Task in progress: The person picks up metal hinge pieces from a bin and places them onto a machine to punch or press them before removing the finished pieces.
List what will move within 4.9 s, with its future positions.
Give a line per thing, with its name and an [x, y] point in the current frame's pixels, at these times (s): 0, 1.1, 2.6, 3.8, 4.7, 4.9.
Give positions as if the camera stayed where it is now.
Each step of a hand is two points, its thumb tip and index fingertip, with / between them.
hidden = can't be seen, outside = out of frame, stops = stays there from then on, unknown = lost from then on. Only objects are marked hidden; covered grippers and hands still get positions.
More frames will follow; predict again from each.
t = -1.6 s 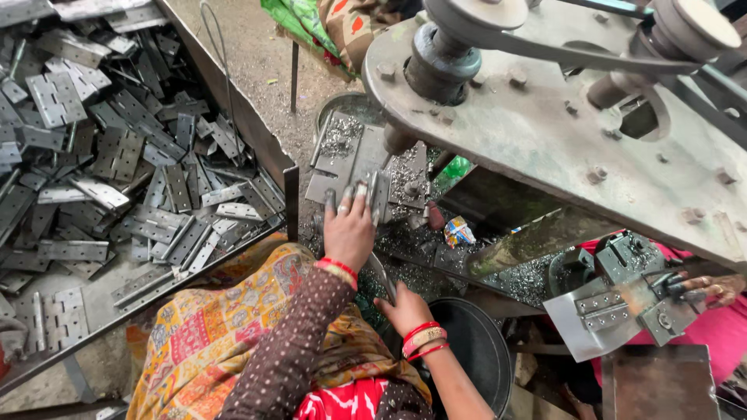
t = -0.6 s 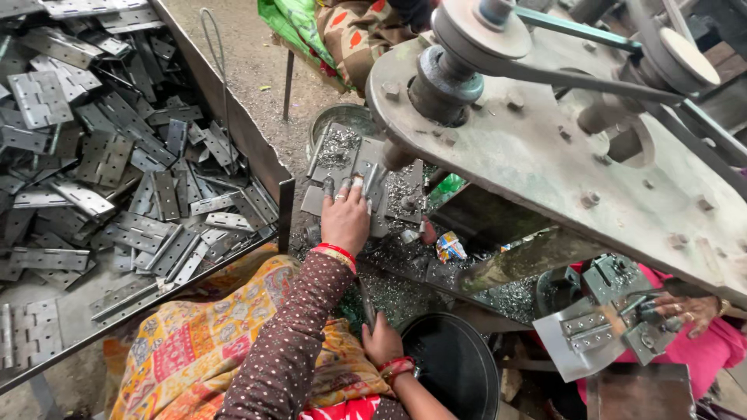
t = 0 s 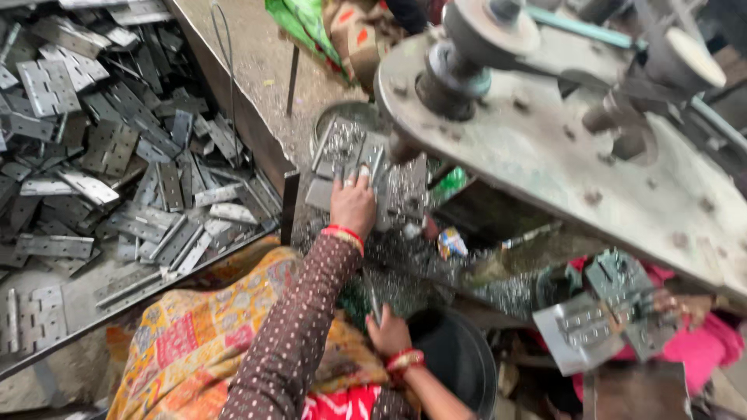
metal machine lever: [371, 292] [368, 294] [385, 272] [377, 278] [377, 279] [370, 292]
steel hinge: [370, 166] [371, 159] [376, 149] stops
steel hinge: hidden hidden [169, 222] [369, 199] [372, 186] [372, 185]
left hand: [368, 192]/[365, 185] [374, 194]/[371, 186] [164, 235]/[148, 227] [363, 224]/[361, 212] [368, 209]/[365, 194] [368, 207]/[365, 193]
right hand: [365, 315]/[377, 312] [367, 318]/[382, 311] [383, 302]/[399, 304] [372, 308]/[395, 304] [375, 311]/[394, 307] [368, 317]/[381, 312]

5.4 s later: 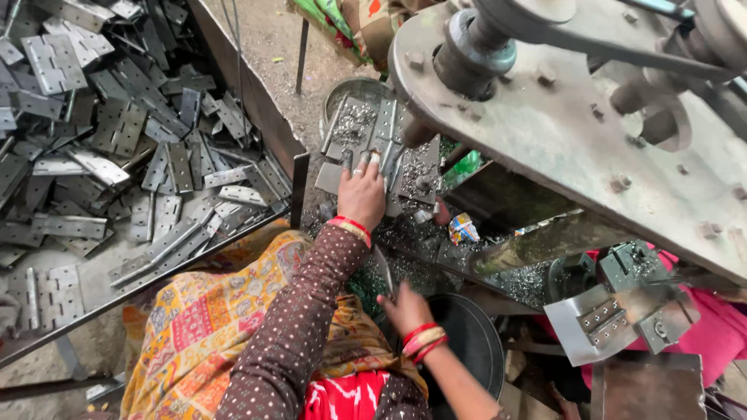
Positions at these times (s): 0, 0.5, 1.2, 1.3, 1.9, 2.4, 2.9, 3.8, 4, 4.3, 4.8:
steel hinge: [381, 160] [379, 157] [386, 144] [387, 140] [394, 208] [382, 183] [387, 178] [386, 158] [383, 158] [384, 151] [384, 140]
left hand: [377, 186]/[376, 177] [374, 181]/[372, 173] [380, 175]/[380, 167] [381, 172]/[380, 163] [374, 236]/[377, 216] [384, 205]/[384, 193] [376, 198]/[370, 179] [380, 183]/[377, 173] stops

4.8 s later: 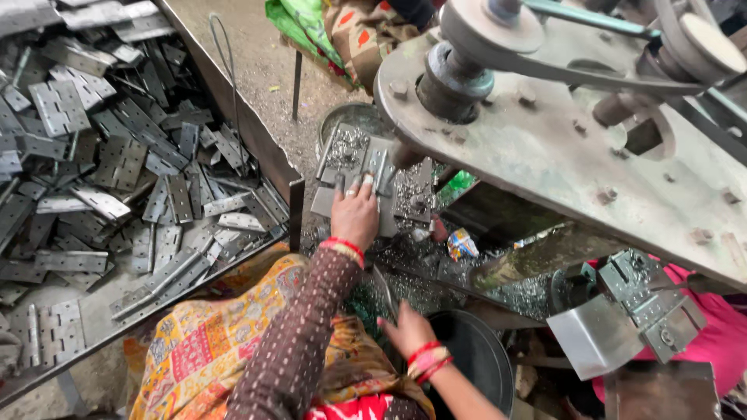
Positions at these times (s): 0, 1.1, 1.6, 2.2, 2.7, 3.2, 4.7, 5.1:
metal machine lever: [383, 287] [411, 290] [394, 275] [387, 273] [388, 271] [386, 274] [376, 295] [378, 294]
steel hinge: hidden hidden [159, 242] [157, 261] [156, 261] [136, 261] [365, 186] [368, 188]
left hand: [371, 201]/[371, 190] [140, 198]/[102, 186] [153, 261]/[143, 245] [159, 284]/[145, 269] [143, 283]/[134, 268] [131, 270]/[114, 264] [362, 215]/[361, 202] [362, 216]/[362, 203]
right hand: [381, 321]/[401, 312] [402, 319]/[415, 315] [393, 306]/[407, 308] [386, 305]/[401, 308] [387, 305]/[402, 307] [386, 306]/[401, 309] [373, 318]/[387, 316] [376, 319]/[391, 316]

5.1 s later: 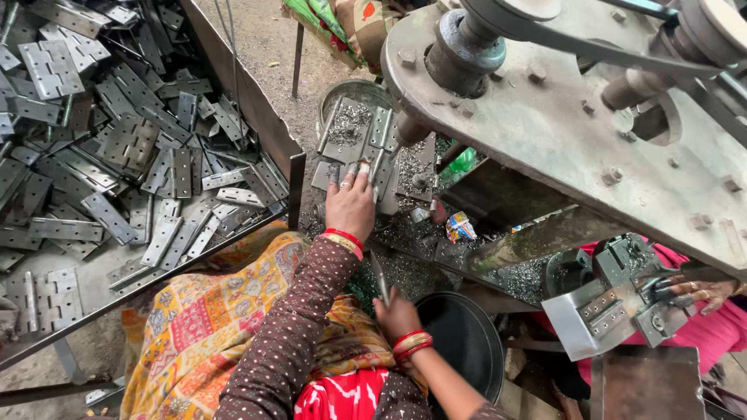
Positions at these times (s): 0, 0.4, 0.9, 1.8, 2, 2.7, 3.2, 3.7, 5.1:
steel hinge: [373, 168] [370, 170] [373, 161] [382, 139] [382, 140] [392, 200] [374, 180] [376, 176] [375, 160]
left hand: [366, 197]/[366, 183] [365, 195]/[366, 179] [370, 188]/[370, 174] [378, 172]/[376, 169] [381, 170]/[376, 170] [394, 218]/[394, 210] [369, 210]/[364, 184] [378, 202]/[371, 188] [371, 187]/[369, 176]

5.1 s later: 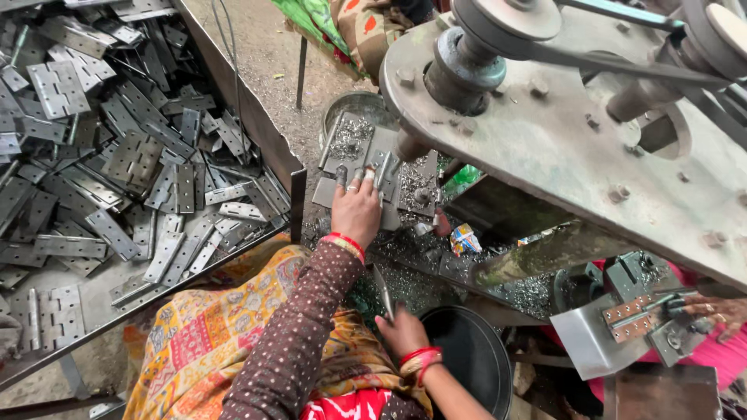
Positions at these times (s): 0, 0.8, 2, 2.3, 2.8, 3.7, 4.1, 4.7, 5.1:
metal machine lever: [382, 289] [381, 288] [395, 272] [397, 273] [396, 274] [399, 283] [397, 283] [420, 306] [420, 306]
steel hinge: [378, 170] [381, 161] [394, 146] stops
steel hinge: [113, 234] [113, 234] [113, 234] [113, 234] [111, 234] [362, 197] [361, 209] [416, 272] [416, 275]
left hand: [374, 197]/[372, 186] [376, 194]/[374, 188] [248, 213]/[237, 200] [137, 238]/[105, 233] [131, 246]/[104, 245] [351, 209]/[359, 195] [347, 231]/[347, 201] [400, 291]/[404, 267] [400, 295]/[401, 272]
right hand: [379, 315]/[394, 312] [378, 312]/[393, 310] [398, 305]/[412, 305] [400, 303]/[414, 304] [400, 304]/[413, 306] [393, 309]/[408, 309] [391, 310]/[411, 302] [424, 277]/[418, 268] [425, 276]/[420, 269]

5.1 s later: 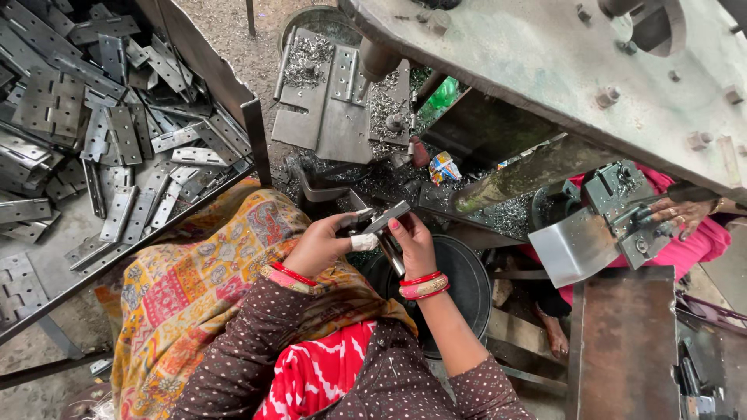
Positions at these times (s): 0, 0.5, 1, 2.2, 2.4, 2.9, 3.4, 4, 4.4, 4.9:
metal machine lever: [389, 250] [389, 250] [389, 250] [368, 223] [368, 224] [364, 233] [362, 238] [359, 239] [363, 241] [367, 242]
steel hinge: [383, 219] [383, 221] [378, 225] [350, 130] [351, 127] [346, 125] [347, 117] [347, 107] [351, 96] [351, 91]
left hand: [368, 242]/[368, 218] [359, 244]/[360, 224] [357, 233]/[361, 217] [349, 161]/[345, 144] [349, 158]/[344, 143] [344, 153]/[340, 137] [342, 152]/[340, 137] [344, 145]/[341, 134] [347, 128]/[344, 121] [348, 129]/[348, 122]
right hand: [394, 220]/[389, 214] [392, 225]/[388, 215] [397, 225]/[388, 225] [369, 253]/[387, 239] [369, 253]/[387, 243] [365, 258]/[382, 246] [362, 262]/[374, 254] [360, 265]/[373, 256] [362, 265]/[376, 255] [365, 268]/[381, 261]

